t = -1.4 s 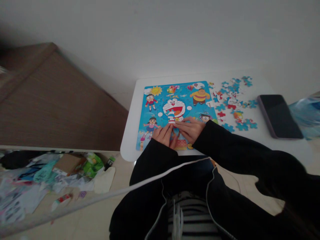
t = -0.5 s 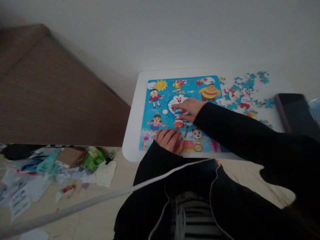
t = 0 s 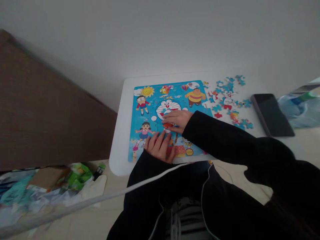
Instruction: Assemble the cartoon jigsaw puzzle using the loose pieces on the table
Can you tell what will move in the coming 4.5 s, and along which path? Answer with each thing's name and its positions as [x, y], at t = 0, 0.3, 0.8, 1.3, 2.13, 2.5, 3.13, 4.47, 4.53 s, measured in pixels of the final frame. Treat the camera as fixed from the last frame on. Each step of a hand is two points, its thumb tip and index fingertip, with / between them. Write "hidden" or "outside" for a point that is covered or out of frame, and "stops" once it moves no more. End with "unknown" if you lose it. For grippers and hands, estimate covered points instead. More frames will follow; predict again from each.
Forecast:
red, white and blue puzzle piece: [169, 124] [166, 122] [168, 120] [168, 120] [168, 120] [168, 120] [168, 120] [161, 116] [158, 115]
yellow and orange puzzle piece: [235, 117] [235, 117] [235, 117] [235, 112] [213, 102] [210, 96] hidden [201, 123] [201, 124]
left hand: [174, 146]/[170, 135] [173, 146]/[170, 134] [174, 146]/[172, 136] [173, 147]/[172, 136] [174, 147]/[172, 137] [178, 147]/[175, 134] [173, 142]/[169, 129] [160, 123]/[164, 101] [157, 122]/[160, 101]
right hand: [166, 128]/[161, 123] [166, 123]/[159, 118] [234, 117]/[233, 105] [229, 121]/[228, 105] [212, 103]/[213, 101] [211, 97]/[212, 92] unknown

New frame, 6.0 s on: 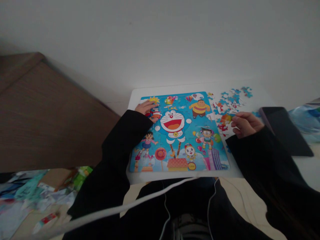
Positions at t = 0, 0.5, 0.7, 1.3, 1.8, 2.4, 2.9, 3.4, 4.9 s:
yellow and orange puzzle piece: [226, 120] [220, 122] [217, 123] [212, 122] [199, 109] [180, 95] [169, 101] stops
left hand: [156, 118]/[156, 105] [156, 119]/[157, 105] [156, 119]/[157, 105] [157, 121]/[158, 107] [159, 119]/[158, 108] [159, 119]/[159, 108] [160, 119]/[160, 109] [161, 122]/[164, 110] [167, 104]/[170, 102]
right hand: [228, 117]/[235, 117] [223, 120]/[228, 119] [221, 119]/[226, 120] [217, 119]/[220, 119] [202, 104]/[204, 99] [175, 91]/[173, 92] [166, 104]/[163, 106] [172, 111]/[168, 100] [170, 107]/[171, 106]

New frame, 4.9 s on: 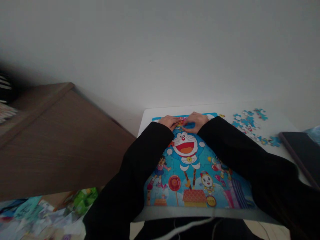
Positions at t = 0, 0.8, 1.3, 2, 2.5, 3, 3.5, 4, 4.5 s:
left hand: [178, 124]/[181, 122] [180, 124]/[183, 120] [181, 130]/[181, 127] [179, 132]/[180, 128] [179, 128]/[178, 121] stops
right hand: [182, 127]/[183, 127] [184, 121]/[183, 120] [184, 121]/[183, 120] [183, 123]/[178, 120] [184, 123]/[181, 120] [186, 121]/[181, 119] [183, 125]/[182, 123] [184, 126]/[182, 122] [186, 124]/[183, 122]

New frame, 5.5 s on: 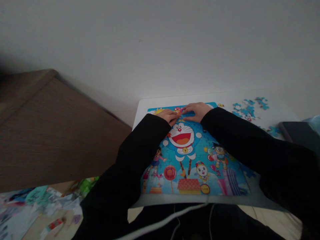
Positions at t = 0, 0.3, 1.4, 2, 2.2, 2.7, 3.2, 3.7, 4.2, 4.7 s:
blue and white puzzle piece: hidden hidden hidden hidden hidden hidden hidden [240, 115] [243, 116] [253, 118]
left hand: [176, 119]/[180, 116] [178, 120]/[180, 117] [176, 117]/[178, 116] [176, 119]/[176, 119] [176, 119]/[175, 119] [176, 120]/[177, 114] [177, 121]/[180, 112] [176, 123]/[178, 110] [161, 137]/[163, 121] [164, 134]/[163, 120]
right hand: [183, 118]/[181, 114] [183, 120]/[184, 116] [183, 118]/[185, 121] [179, 116]/[180, 113] [174, 111]/[177, 109] [180, 116]/[182, 113] [246, 105]/[245, 105] [251, 102]/[255, 98] [247, 119]/[241, 112] [259, 122]/[254, 117]

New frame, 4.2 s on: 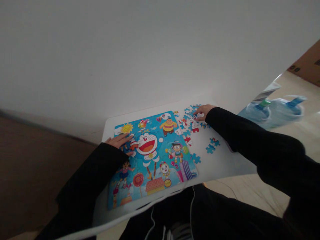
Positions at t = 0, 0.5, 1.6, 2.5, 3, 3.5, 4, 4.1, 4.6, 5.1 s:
blue and white puzzle piece: [197, 117] [202, 118] [175, 123] [146, 130] [147, 131] [150, 131] [148, 133] stops
right hand: [197, 119]/[193, 115] [204, 120]/[201, 117] [173, 128]/[173, 122] [144, 128]/[141, 129] [143, 127]/[139, 128] [149, 128]/[149, 127] [151, 135]/[145, 131] [150, 135]/[147, 132] [149, 136]/[148, 134] [151, 137]/[151, 136]

